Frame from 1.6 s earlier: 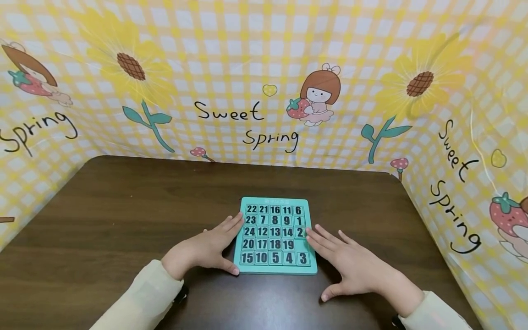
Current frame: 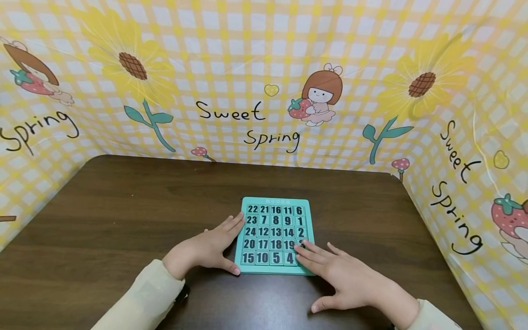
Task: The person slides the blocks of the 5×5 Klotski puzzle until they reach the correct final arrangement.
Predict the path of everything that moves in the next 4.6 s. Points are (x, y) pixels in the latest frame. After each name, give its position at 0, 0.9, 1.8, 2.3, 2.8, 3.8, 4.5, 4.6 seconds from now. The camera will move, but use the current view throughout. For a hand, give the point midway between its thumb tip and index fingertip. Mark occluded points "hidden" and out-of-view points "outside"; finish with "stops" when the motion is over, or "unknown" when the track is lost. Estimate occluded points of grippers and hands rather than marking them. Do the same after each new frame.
teal number 4 tile: (290, 258) (302, 258) hidden hidden hidden hidden hidden hidden
teal number 5 tile: (276, 258) (276, 258) (284, 259) (288, 259) (289, 259) hidden hidden hidden
teal number 10 tile: (262, 258) (262, 258) (262, 258) (262, 258) (262, 258) (266, 259) (276, 259) (276, 259)

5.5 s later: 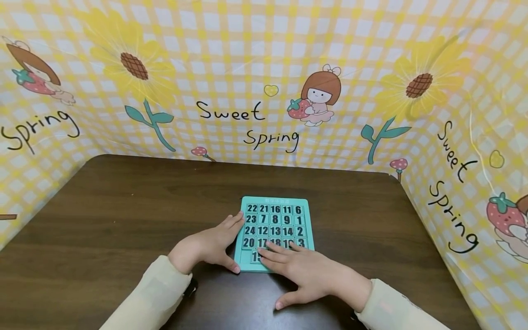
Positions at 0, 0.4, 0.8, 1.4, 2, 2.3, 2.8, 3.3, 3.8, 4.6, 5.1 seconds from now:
teal number 20 tile: (248, 243) (248, 243) (248, 243) (248, 250) (247, 257) stops
teal number 24 tile: (250, 231) (250, 231) (250, 231) (250, 231) (250, 231) (250, 231) (249, 236) (249, 241) stops
right hand: (257, 279) (261, 274) (252, 265) unknown

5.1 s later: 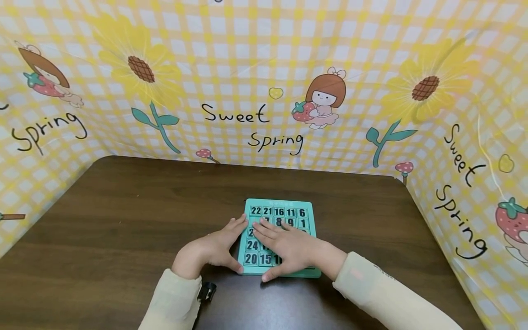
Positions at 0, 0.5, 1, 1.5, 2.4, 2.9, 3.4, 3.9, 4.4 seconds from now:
teal number 22 tile: (256, 211) hidden hidden hidden (255, 222) stops
teal number 21 tile: (267, 211) (267, 211) (267, 211) (267, 211) (260, 211) stops
teal number 16 tile: (279, 212) (279, 212) (279, 212) (279, 212) hidden hidden hidden (270, 211) (268, 212)

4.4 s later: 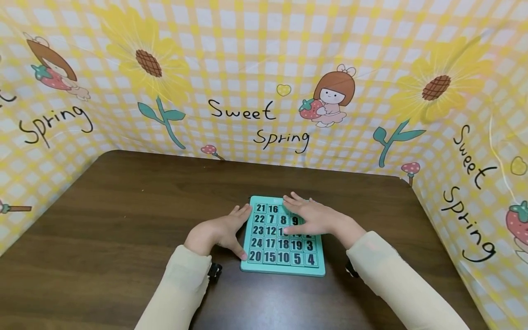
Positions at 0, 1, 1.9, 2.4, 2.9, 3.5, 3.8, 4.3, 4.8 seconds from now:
teal number 6 tile: (307, 211) (307, 211) (307, 211) (306, 212) (296, 211) stops

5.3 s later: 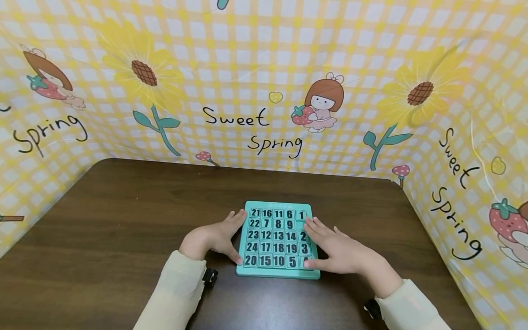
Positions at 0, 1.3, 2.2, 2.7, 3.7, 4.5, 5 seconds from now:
teal number 3 tile: (304, 248) (304, 248) (305, 247) (304, 243) (303, 236) stops
teal number 4 tile: (305, 262) (305, 262) (305, 262) (305, 262) (306, 261) (304, 250) (304, 248)
teal number 2 tile: (304, 237) hidden (302, 225) stops

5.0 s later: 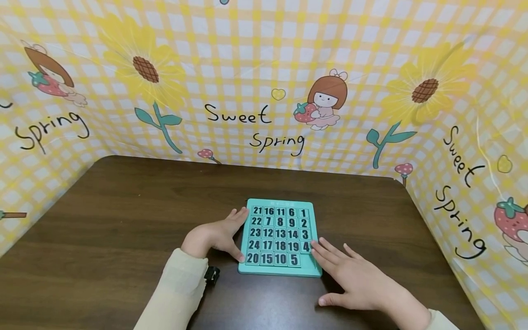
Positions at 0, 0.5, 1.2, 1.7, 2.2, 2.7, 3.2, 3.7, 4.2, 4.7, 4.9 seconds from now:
teal number 5 tile: (294, 259) (294, 260) (306, 260) (307, 260) hidden hidden hidden hidden hidden hidden hidden
teal number 10 tile: (280, 259) (280, 259) (280, 259) (280, 259) (280, 259) (283, 260) (293, 260) hidden hidden hidden hidden
teal number 15 tile: (267, 259) (267, 259) (267, 259) (267, 259) (267, 259) (267, 259) (267, 259) (267, 259) (271, 259) (282, 259) hidden
right hand: (303, 272) (292, 285) (304, 286) (298, 284) (278, 285) (283, 284) (290, 284) (278, 283) (268, 285) (279, 285) unknown

